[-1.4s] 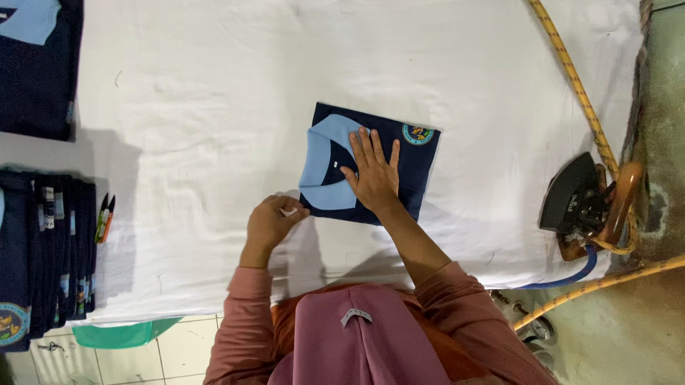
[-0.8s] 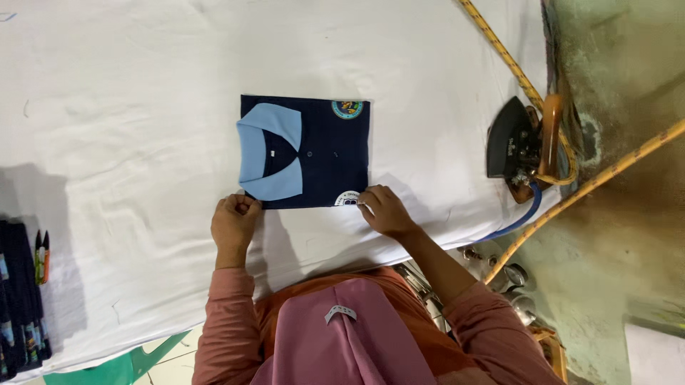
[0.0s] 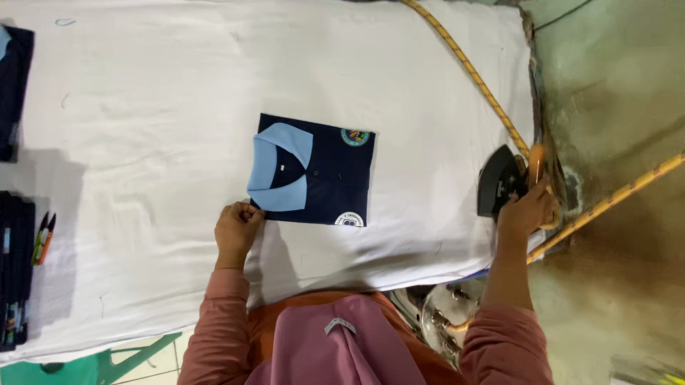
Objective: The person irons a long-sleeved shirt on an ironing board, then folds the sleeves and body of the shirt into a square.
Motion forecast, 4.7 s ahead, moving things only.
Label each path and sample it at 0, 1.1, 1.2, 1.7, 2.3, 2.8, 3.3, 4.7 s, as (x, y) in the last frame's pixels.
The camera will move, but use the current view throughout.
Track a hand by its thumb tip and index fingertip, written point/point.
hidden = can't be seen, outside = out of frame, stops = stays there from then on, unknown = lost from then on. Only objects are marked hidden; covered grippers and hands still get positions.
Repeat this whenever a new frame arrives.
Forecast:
black steam iron with wooden handle: (512, 184) (292, 146) (288, 134) (324, 175) (322, 210) (274, 213) (362, 177) hidden
left hand: (261, 213)/(254, 214) (278, 183)/(258, 160) (280, 182)/(260, 160) (280, 184)/(261, 162) (235, 185)/(232, 162) (166, 221)/(176, 193) (280, 202)/(266, 176) (271, 210)/(256, 209)
right hand: (514, 189)/(546, 179) (303, 138)/(299, 116) (300, 127)/(297, 110) (343, 181)/(333, 169) (338, 222)/(332, 204) (283, 225)/(278, 213) (374, 181)/(373, 166) (294, 137)/(293, 114)

